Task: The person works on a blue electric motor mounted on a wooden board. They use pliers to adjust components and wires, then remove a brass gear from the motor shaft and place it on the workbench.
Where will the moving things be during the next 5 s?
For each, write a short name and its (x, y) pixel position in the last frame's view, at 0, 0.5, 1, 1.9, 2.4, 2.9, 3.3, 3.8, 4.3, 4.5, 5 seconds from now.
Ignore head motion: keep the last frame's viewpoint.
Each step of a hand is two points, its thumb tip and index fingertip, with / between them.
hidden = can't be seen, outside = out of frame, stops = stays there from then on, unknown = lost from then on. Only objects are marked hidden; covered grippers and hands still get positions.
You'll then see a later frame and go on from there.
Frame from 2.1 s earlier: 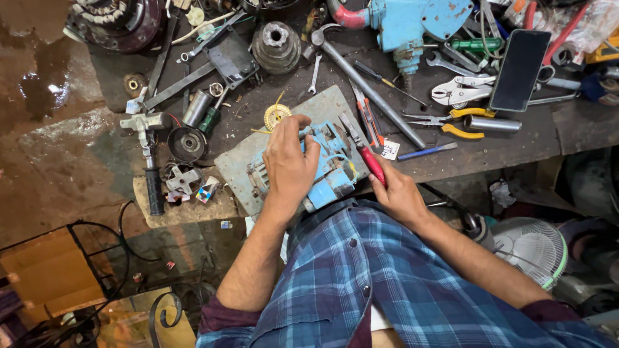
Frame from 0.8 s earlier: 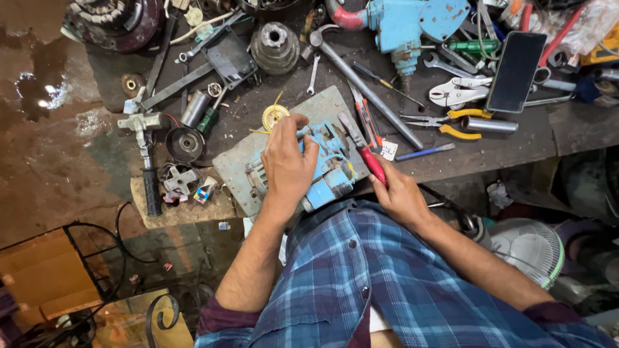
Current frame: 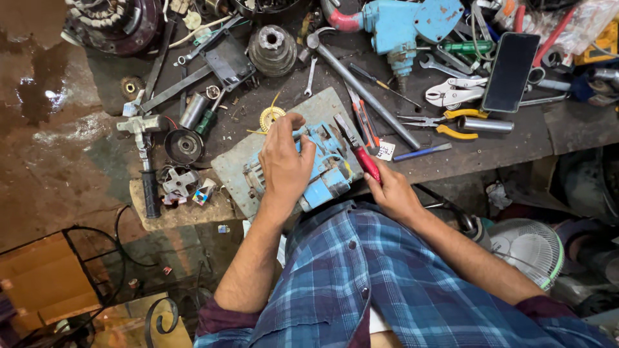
red-handled pliers: (359, 151) (378, 148) (362, 151) (358, 152) (359, 149) (403, 136) (378, 153) (375, 105) (369, 103) stops
blue electric motor on a board: (317, 166) (319, 162) (321, 159) (318, 163) (320, 161) (320, 159) (324, 148) (323, 157) (317, 155) stops
right hand: (366, 176)/(368, 154) (381, 179)/(382, 154) (371, 176)/(371, 151) (366, 177)/(368, 153) (367, 175)/(370, 151) (400, 162)/(405, 144) (384, 177)/(389, 153) (378, 133)/(380, 115) (352, 139)/(348, 130) stops

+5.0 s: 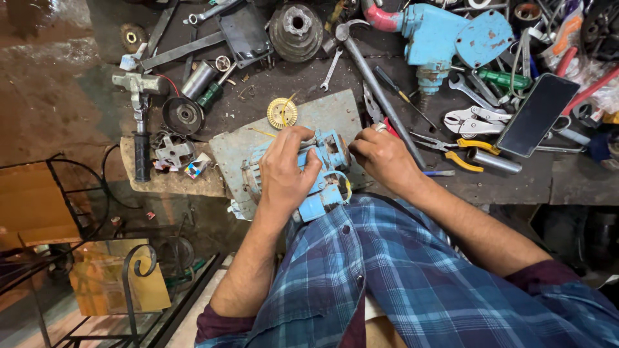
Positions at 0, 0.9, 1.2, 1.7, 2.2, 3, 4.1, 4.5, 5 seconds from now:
red-handled pliers: (381, 118) (381, 118) (381, 118) (381, 118) (381, 118) (381, 118) (386, 132) (403, 164) (379, 180)
blue electric motor on a board: (318, 177) (318, 181) (317, 183) (317, 183) (317, 184) (317, 187) stops
left hand: (312, 150)/(309, 135) (312, 152)/(309, 140) (312, 152)/(309, 140) (311, 153)/(308, 140) (312, 153)/(310, 142) (311, 156)/(309, 145) (311, 156)/(311, 146) (309, 156)/(307, 146) (309, 157)/(306, 147)
right hand: (358, 155)/(352, 148) (357, 156)/(356, 146) (357, 156)/(353, 148) (356, 156)/(355, 141) (354, 149)/(354, 146) (379, 146)/(379, 142) (396, 153)/(407, 146) (411, 197)/(406, 176) (383, 216)/(387, 190)

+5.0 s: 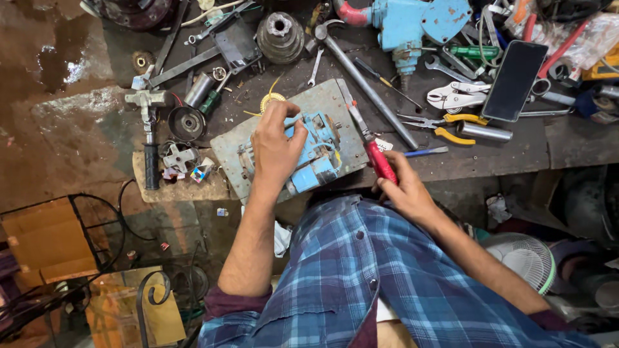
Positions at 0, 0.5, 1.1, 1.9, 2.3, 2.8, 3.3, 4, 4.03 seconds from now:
red-handled pliers: (371, 146) (354, 145) (354, 146) (357, 146) (360, 147) (406, 143) (365, 149) stops
blue electric motor on a board: (308, 153) (309, 153) (309, 154) (313, 150) (314, 150) (318, 147) stops
left hand: (299, 122)/(295, 113) (300, 122)/(297, 111) (299, 121)/(293, 104) (302, 119)/(293, 98) (302, 119)/(292, 97) (306, 118)/(299, 97) stops
right hand: (382, 182)/(381, 158) (363, 173)/(363, 141) (361, 173)/(364, 141) (363, 173)/(367, 141) (364, 172)/(369, 140) (392, 172)/(408, 145) (375, 175)/(377, 148) (371, 174)/(376, 144) (370, 175)/(375, 145)

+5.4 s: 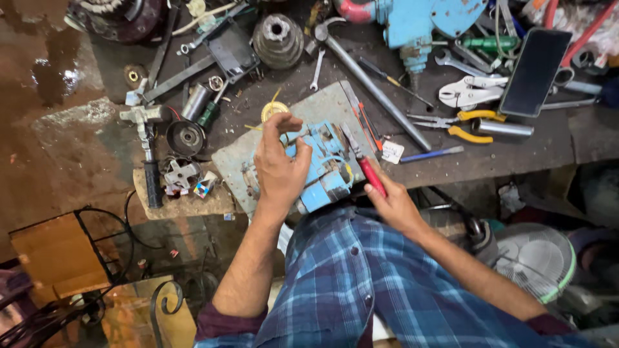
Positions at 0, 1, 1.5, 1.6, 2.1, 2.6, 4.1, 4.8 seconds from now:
red-handled pliers: (363, 160) (394, 122) (389, 124) stops
blue electric motor on a board: (313, 167) (318, 149) (316, 135) (314, 135) (308, 134) (308, 139) (321, 165) (314, 164)
left hand: (298, 136)/(285, 112) (302, 131)/(289, 109) (301, 131)/(291, 112) (300, 131)/(290, 113) (297, 130)/(287, 113) (296, 134)/(287, 116) (297, 136)/(290, 125) (296, 137)/(292, 124)
right hand: (368, 185)/(370, 158) (398, 144)/(411, 117) (358, 138)/(357, 126) (353, 137)/(351, 126) (350, 139)/(345, 127) (352, 143)/(348, 133) (352, 138)/(354, 136) (349, 137)/(347, 134)

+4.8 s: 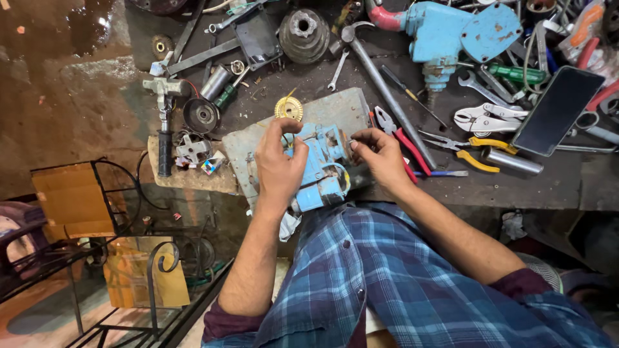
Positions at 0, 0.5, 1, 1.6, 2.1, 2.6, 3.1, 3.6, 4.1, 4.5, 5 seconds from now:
right hand: (353, 143)/(352, 140) (353, 147)/(351, 143) (364, 144)/(361, 138) (351, 147)/(350, 145) (366, 148)/(367, 138) (352, 149)/(351, 141) (353, 151)/(353, 139) (355, 151)/(353, 143) (356, 152)/(352, 143) (357, 154)/(352, 141) (363, 157)/(362, 140)

